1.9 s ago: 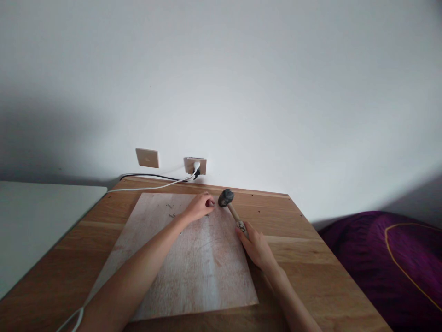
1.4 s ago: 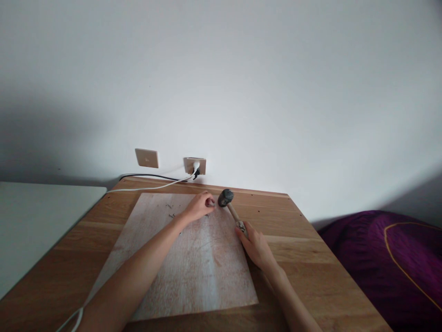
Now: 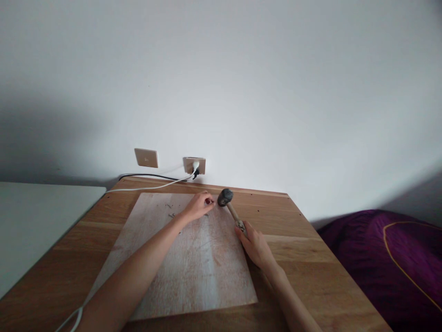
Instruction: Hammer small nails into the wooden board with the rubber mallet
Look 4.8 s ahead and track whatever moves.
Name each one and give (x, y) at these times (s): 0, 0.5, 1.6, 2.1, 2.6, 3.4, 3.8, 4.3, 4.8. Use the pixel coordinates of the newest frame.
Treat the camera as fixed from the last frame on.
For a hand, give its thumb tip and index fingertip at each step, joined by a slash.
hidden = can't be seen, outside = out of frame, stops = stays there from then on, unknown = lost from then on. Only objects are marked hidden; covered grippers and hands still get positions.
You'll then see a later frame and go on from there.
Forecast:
left hand: (214, 204)/(213, 205) (214, 204)/(214, 205) (214, 204)/(213, 206) (214, 204)/(213, 206) (214, 204)/(213, 206) (214, 204)/(214, 206) (214, 204)/(213, 206) (214, 204)/(214, 206) (206, 212)/(208, 210)

